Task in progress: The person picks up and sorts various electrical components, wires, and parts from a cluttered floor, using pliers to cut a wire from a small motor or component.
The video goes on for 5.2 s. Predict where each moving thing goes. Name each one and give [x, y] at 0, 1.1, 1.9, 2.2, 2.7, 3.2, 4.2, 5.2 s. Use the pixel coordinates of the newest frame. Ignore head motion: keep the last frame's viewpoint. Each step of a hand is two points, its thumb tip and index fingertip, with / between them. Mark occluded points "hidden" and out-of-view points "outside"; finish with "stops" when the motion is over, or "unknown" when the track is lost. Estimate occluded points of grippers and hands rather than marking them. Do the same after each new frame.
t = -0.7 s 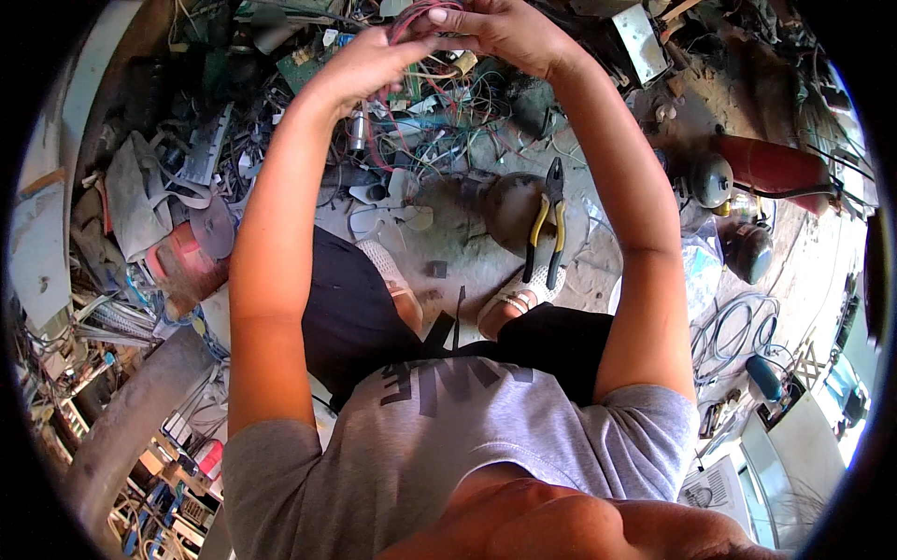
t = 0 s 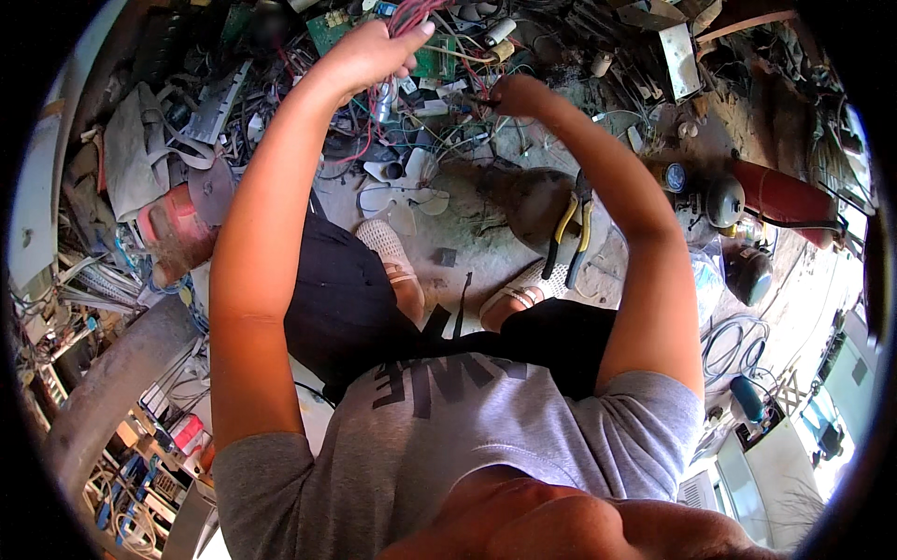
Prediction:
bundle of red and multicolored wires: [408, 20] [360, 124] [381, 101] [378, 99] [361, 89] [364, 52] [371, 40] [398, 22]
green wire harness: hidden [476, 107] [448, 68] [438, 71] hidden hidden hidden hidden
tangled wires with small metal component: hidden hidden hidden hidden [490, 96] [487, 83] [513, 53] [501, 62]
left hand: [434, 35]/[411, 57] [436, 29]/[428, 13] [443, 19]/[440, 8] [458, 30]/outside [385, 32]/[377, 39] [391, 26]/[382, 32] [398, 19]/[390, 29] outside
right hand: [500, 106]/[501, 101] [448, 147]/[427, 130] [434, 14]/[425, 16] outside [494, 60]/[491, 43] [465, 77]/[507, 67] [517, 39]/[521, 38] outside

